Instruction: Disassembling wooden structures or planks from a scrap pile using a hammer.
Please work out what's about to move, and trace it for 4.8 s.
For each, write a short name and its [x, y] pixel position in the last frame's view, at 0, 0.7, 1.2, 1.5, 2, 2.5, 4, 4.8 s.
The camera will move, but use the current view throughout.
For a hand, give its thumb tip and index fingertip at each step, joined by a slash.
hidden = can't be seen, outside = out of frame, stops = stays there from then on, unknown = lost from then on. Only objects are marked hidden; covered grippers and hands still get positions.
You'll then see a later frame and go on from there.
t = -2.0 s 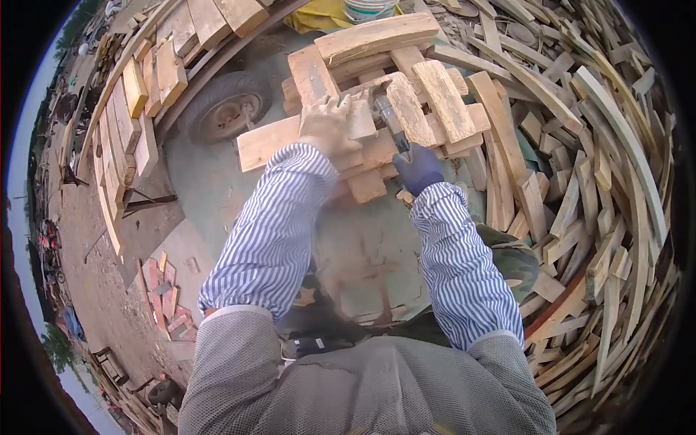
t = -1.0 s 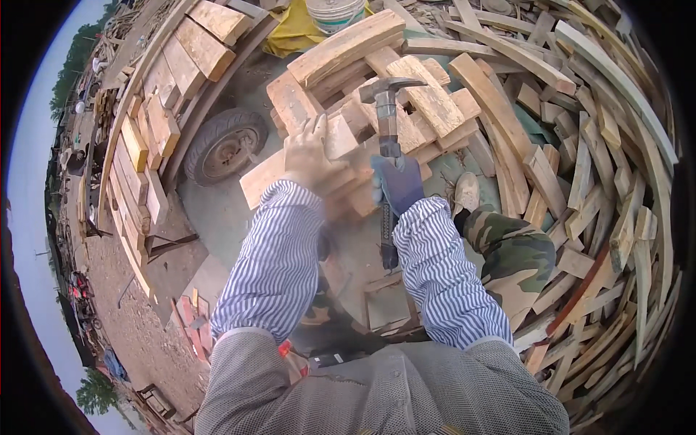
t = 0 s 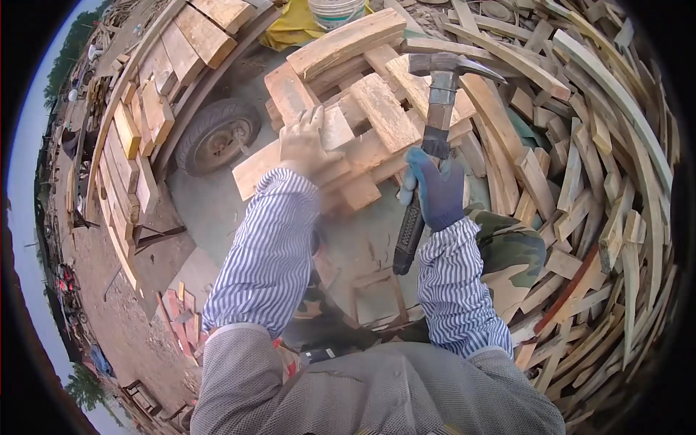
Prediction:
claw hammer: [434, 141] [384, 170] [487, 175] [492, 216] [398, 220] [433, 200] [314, 164] [388, 181]
short pale wooden plank: [291, 153] [289, 152] [297, 138] [260, 121] [278, 162] [288, 157] [247, 143] [309, 153]
left hand: [341, 155]/[318, 106] [339, 155]/[320, 106] [331, 150]/[306, 96] [259, 143]/[227, 69] [262, 203]/[238, 122] [250, 182]/[238, 111] [217, 160]/[204, 137] [283, 159]/[268, 107]
right hand: [407, 159]/[404, 172] [382, 161]/[380, 171] [464, 206]/[457, 208] [468, 250]/[463, 249] [381, 258]/[386, 249] [406, 244]/[413, 221] [322, 211]/[331, 197] [418, 264]/[429, 253]

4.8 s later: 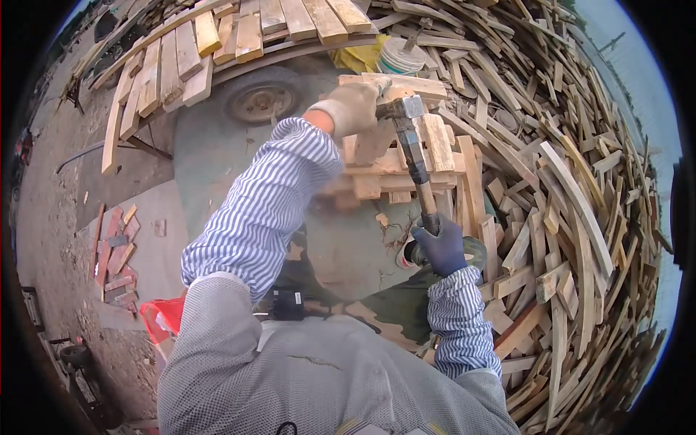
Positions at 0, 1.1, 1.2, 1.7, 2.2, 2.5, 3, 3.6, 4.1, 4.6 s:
claw hammer: [416, 165] [378, 160] [400, 166] [405, 186] [409, 192] [404, 191] [404, 194] [403, 190] [392, 163] [383, 146]
short pale wooden plank: [373, 128] [335, 109] [344, 110] [313, 112] [142, 175] [121, 98] [116, 107] stops
left hand: [367, 117]/[374, 86] [315, 96]/[317, 79] [326, 91]/[322, 76] [279, 109]/[269, 103] [131, 214]/[131, 204] [112, 125]/[121, 124] [213, 218]/[213, 217] [210, 255]/[209, 253] [164, 196]/[161, 197] [111, 148]/[108, 152]
right hand: [415, 229]/[421, 227] [374, 205]/[374, 204] [386, 209]/[384, 209] [395, 197]/[394, 202] [394, 207]/[395, 208] [386, 208]/[387, 210] [387, 206]/[386, 208] [387, 205]/[385, 211] [380, 183]/[381, 186] [379, 175]/[380, 176]

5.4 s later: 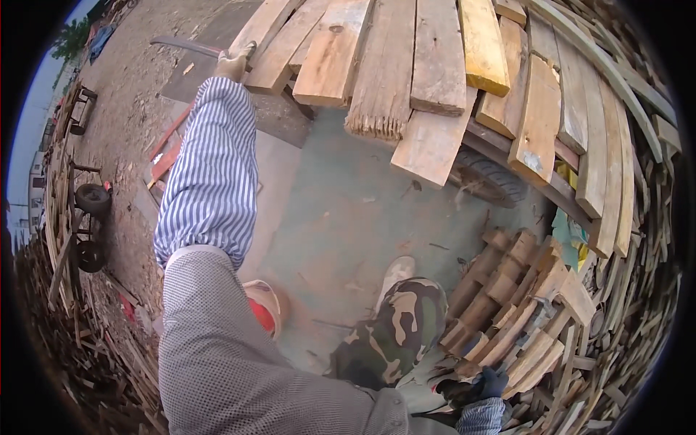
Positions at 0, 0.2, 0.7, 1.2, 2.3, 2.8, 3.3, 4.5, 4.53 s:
claw hammer: [520, 343] [520, 342] [517, 342] [511, 340] [526, 410] [507, 398] [498, 395] [509, 399] [513, 398]
short pale wooden plank: [261, 24] [262, 24] [248, 27] [282, 40] [527, 366] [523, 356] [515, 364] stops
left hand: [254, 52]/[221, 52] [250, 53]/[220, 51] [253, 57]/[242, 55] [206, 128]/[218, 115] [489, 351]/[524, 329] [505, 348]/[518, 333] [501, 359]/[511, 356] [497, 370]/[506, 367] [498, 369]/[507, 365]
right hand: [485, 368]/[488, 364] [486, 367]/[488, 365] [487, 363]/[488, 363] [481, 363]/[481, 365] [512, 415]/[512, 409] [493, 402]/[494, 399] [481, 402]/[484, 400] [488, 414]/[495, 411] [493, 416]/[499, 413]

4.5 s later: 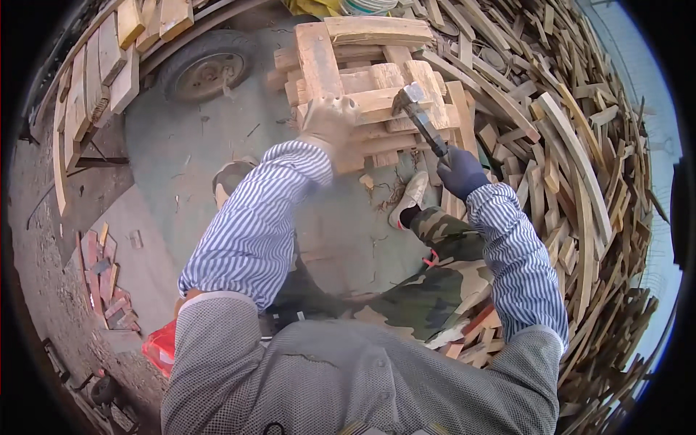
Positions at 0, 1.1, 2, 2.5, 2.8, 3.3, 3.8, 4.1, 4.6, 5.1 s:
claw hammer: [428, 133] [418, 134] [438, 112] [433, 107] [429, 104] [426, 91] [435, 68] [449, 97] [405, 170] [441, 122]
short pale wooden plank: [364, 108] [363, 104] [357, 105] [356, 101] [355, 103] [354, 98] [366, 103] [358, 92] [368, 93] [366, 99]
left hand: [350, 123]/[355, 112] [342, 110]/[348, 101] [347, 109]/[350, 100] [342, 105]/[347, 99] [344, 106]/[349, 100] [341, 98]/[347, 93] [346, 112]/[349, 101] [337, 98]/[344, 88] [330, 97]/[336, 85] [339, 104]/[344, 95]
right hand: [438, 167]/[445, 161] [424, 167]/[436, 160] [465, 137]/[470, 129] [444, 138]/[458, 132] [455, 124]/[460, 119] [462, 104]/[464, 97] [461, 59]/[458, 55] [460, 118]/[467, 112] [388, 191]/[391, 190] [435, 145]/[442, 145]

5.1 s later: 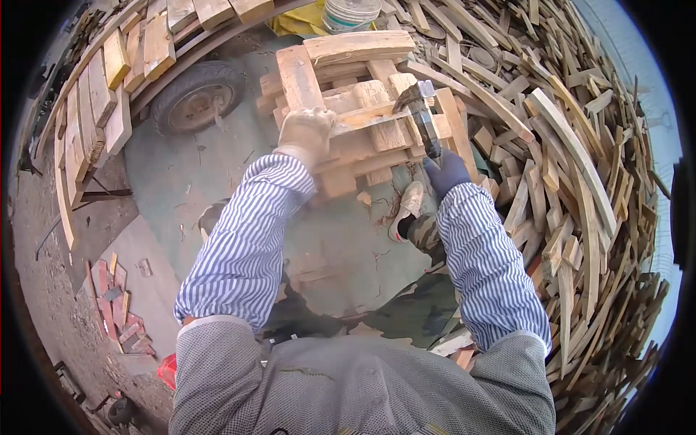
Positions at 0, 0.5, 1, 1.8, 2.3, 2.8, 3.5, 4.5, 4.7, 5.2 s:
claw hammer: [428, 136] [442, 102] [420, 134] [410, 143] [462, 132] [446, 178] [418, 84] [431, 126] [422, 194] [445, 181]
short pale wooden plank: [350, 122] [350, 124] [346, 112] [349, 116] [348, 114] [339, 115] [329, 123] stops
left hand: [324, 130]/[328, 120] [324, 130]/[329, 119] [315, 132]/[312, 106] [318, 132]/[315, 109] [315, 131]/[310, 106] [320, 135]/[317, 97] [348, 138]/[358, 117] [328, 114]/[311, 87] [327, 142]/[316, 113] [334, 132]/[324, 112]
right hand: [424, 161]/[432, 159] [462, 120]/[466, 112] [429, 154]/[437, 146] [421, 157]/[430, 152] [443, 154]/[440, 154] [430, 188]/[430, 188] [407, 102]/[413, 105] [419, 146]/[419, 151] [410, 210]/[408, 218] [426, 199]/[432, 191]

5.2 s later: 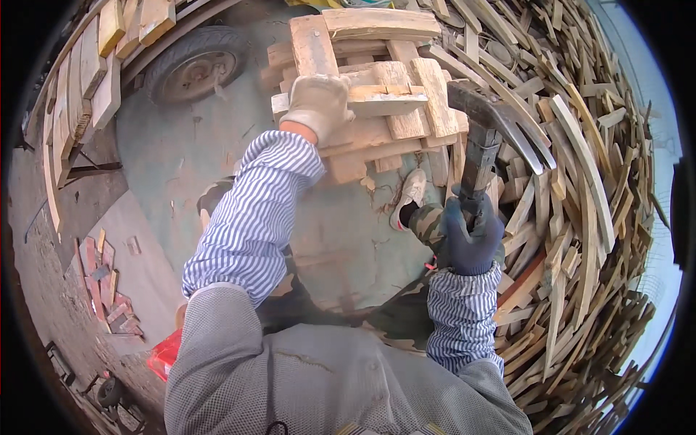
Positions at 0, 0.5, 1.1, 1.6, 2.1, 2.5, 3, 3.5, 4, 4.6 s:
claw hammer: [473, 185] [444, 107] [476, 85] [554, 87] [566, 77] [464, 138] [487, 142] [485, 116] [476, 136] [459, 184]
short pale wooden plank: [350, 104] [350, 106] [351, 107] [352, 108] [352, 109] [354, 111] [353, 116] [354, 119] [354, 106] [355, 103]
left hand: [350, 114]/[340, 90] [353, 113]/[346, 94] [353, 112]/[348, 97] [353, 116]/[347, 98] [354, 115]/[349, 96] [352, 119]/[351, 96] [354, 123]/[359, 107] [355, 126]/[358, 109] [347, 109]/[347, 95] [363, 105]/[364, 79]
right hand: [451, 202]/[458, 194] [439, 137]/[452, 130] [467, 126]/[468, 123] [530, 111]/[515, 110] [537, 100]/[522, 103] [457, 161]/[455, 158] [486, 161]/[487, 143] [489, 139]/[496, 125] [480, 164]/[487, 140] [448, 200]/[443, 191]

